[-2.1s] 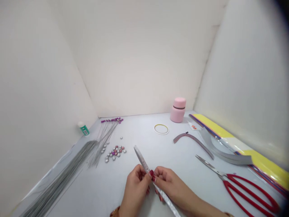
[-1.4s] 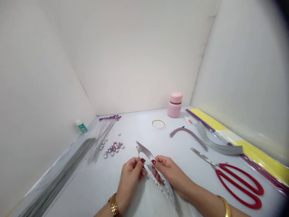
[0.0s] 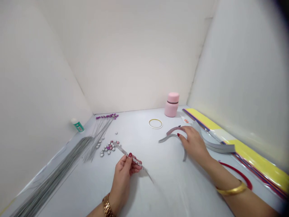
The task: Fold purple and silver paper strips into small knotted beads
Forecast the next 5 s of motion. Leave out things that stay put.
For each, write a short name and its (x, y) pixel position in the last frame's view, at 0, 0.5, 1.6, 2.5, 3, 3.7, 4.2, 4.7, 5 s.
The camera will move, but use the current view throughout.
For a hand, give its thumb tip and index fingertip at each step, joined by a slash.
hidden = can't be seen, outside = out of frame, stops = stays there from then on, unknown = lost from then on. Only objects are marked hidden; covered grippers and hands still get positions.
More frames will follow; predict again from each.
silver patterned paper strip: (132, 158) (137, 158) (152, 163) (147, 162) (154, 150) (152, 154) (152, 158) (149, 152) (149, 150)
left hand: (133, 155)/(137, 160) (117, 149)/(120, 150) (147, 167)/(152, 161) (139, 166)/(143, 159) (147, 155)/(152, 151) (147, 156)/(151, 155) (150, 161)/(155, 164) (148, 153)/(149, 154) (148, 152)/(150, 154)
right hand: (178, 135)/(176, 132) (153, 160)/(154, 171) (157, 156)/(161, 169) (154, 160)/(151, 160) (159, 152)/(154, 154) (153, 152)/(151, 153) (153, 156)/(152, 156) (152, 151)/(151, 151) (150, 150)/(151, 151)

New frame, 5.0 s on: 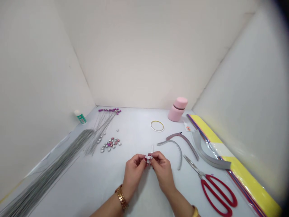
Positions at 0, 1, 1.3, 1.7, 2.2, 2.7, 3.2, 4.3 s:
silver patterned paper strip: (149, 157) (151, 172) (151, 164) (145, 162) (149, 161) (152, 169) (150, 161) (154, 160)
left hand: (148, 159)/(149, 160) (142, 156)/(142, 158) (143, 156)/(143, 157) (143, 156)/(144, 158) (148, 162)/(149, 166) (148, 166)/(151, 169) (147, 164)/(148, 172) (146, 163)/(147, 171)
right hand: (150, 157)/(150, 157) (150, 170)/(146, 166) (159, 156)/(155, 159) (148, 164)/(148, 169) (150, 161)/(149, 155) (158, 155)/(157, 158) (158, 154)/(153, 158) (155, 156)/(150, 160)

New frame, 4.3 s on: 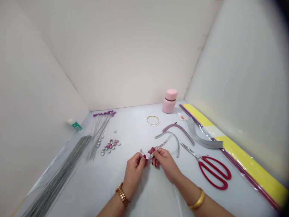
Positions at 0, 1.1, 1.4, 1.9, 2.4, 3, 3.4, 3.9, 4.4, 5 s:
silver patterned paper strip: (153, 153) (155, 170) (146, 172) (148, 175) (153, 173) (148, 167) (142, 157) (142, 154) (144, 155) (153, 160)
left hand: (145, 157)/(147, 164) (145, 156)/(148, 153) (143, 154)/(145, 157) (145, 157)/(148, 158) (147, 156)/(149, 154) (141, 153)/(142, 152) (141, 153)/(142, 153) (138, 151)/(138, 151) (144, 155)/(145, 156) (149, 163)/(153, 163)
right hand: (152, 149)/(149, 153) (149, 155)/(147, 159) (152, 155)/(150, 150) (153, 155)/(150, 159) (150, 156)/(149, 161) (149, 161)/(143, 161) (146, 161)/(146, 168) (148, 156)/(149, 163) (147, 155)/(149, 158) (154, 148)/(153, 151)

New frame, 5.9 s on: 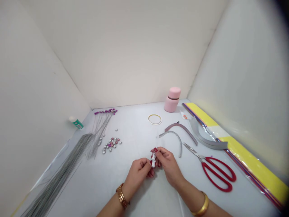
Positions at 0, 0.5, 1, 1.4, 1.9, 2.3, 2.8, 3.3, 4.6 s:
silver patterned paper strip: (154, 158) (156, 155) (154, 152) (154, 151) (152, 149) (154, 148) (156, 147) (152, 147) (153, 148)
left hand: (152, 163)/(154, 173) (153, 166)/(156, 169) (150, 158)/(152, 162) (149, 159)/(151, 160) (149, 160)/(151, 160) (148, 161)/(153, 162) (151, 162)/(154, 167) (150, 163)/(154, 162) (150, 162)/(153, 163)
right hand: (155, 149)/(152, 153) (155, 149)/(154, 153) (152, 151)/(155, 157) (152, 152)/(155, 158) (150, 155)/(154, 160) (152, 154)/(155, 160) (154, 149)/(155, 156) (151, 152)/(154, 160) (151, 153)/(153, 160)

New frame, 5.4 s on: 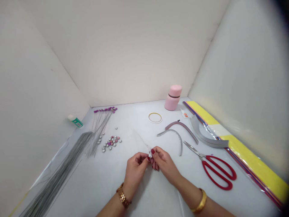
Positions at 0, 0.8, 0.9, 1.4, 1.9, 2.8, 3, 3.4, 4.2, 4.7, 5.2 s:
left hand: (151, 158)/(152, 161) (149, 159)/(152, 158) (149, 161)/(153, 159) (151, 159)/(153, 163) (149, 161)/(152, 159) (149, 157)/(150, 157) (149, 155)/(149, 157) (151, 158)/(151, 161) (151, 157)/(152, 159) (148, 155)/(149, 159) (146, 154)/(147, 158)

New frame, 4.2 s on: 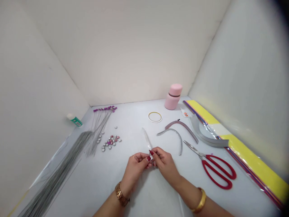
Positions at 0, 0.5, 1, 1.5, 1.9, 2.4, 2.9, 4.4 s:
silver patterned paper strip: (149, 143) (146, 143) (142, 147) (141, 147) (144, 156) (148, 158) (147, 155) (142, 167)
left hand: (151, 157)/(152, 159) (148, 154)/(149, 158) (146, 154)/(147, 158) (147, 156)/(148, 160) (147, 157)/(149, 156) (147, 155)/(149, 156) (149, 156)/(149, 154) (147, 153)/(150, 154)

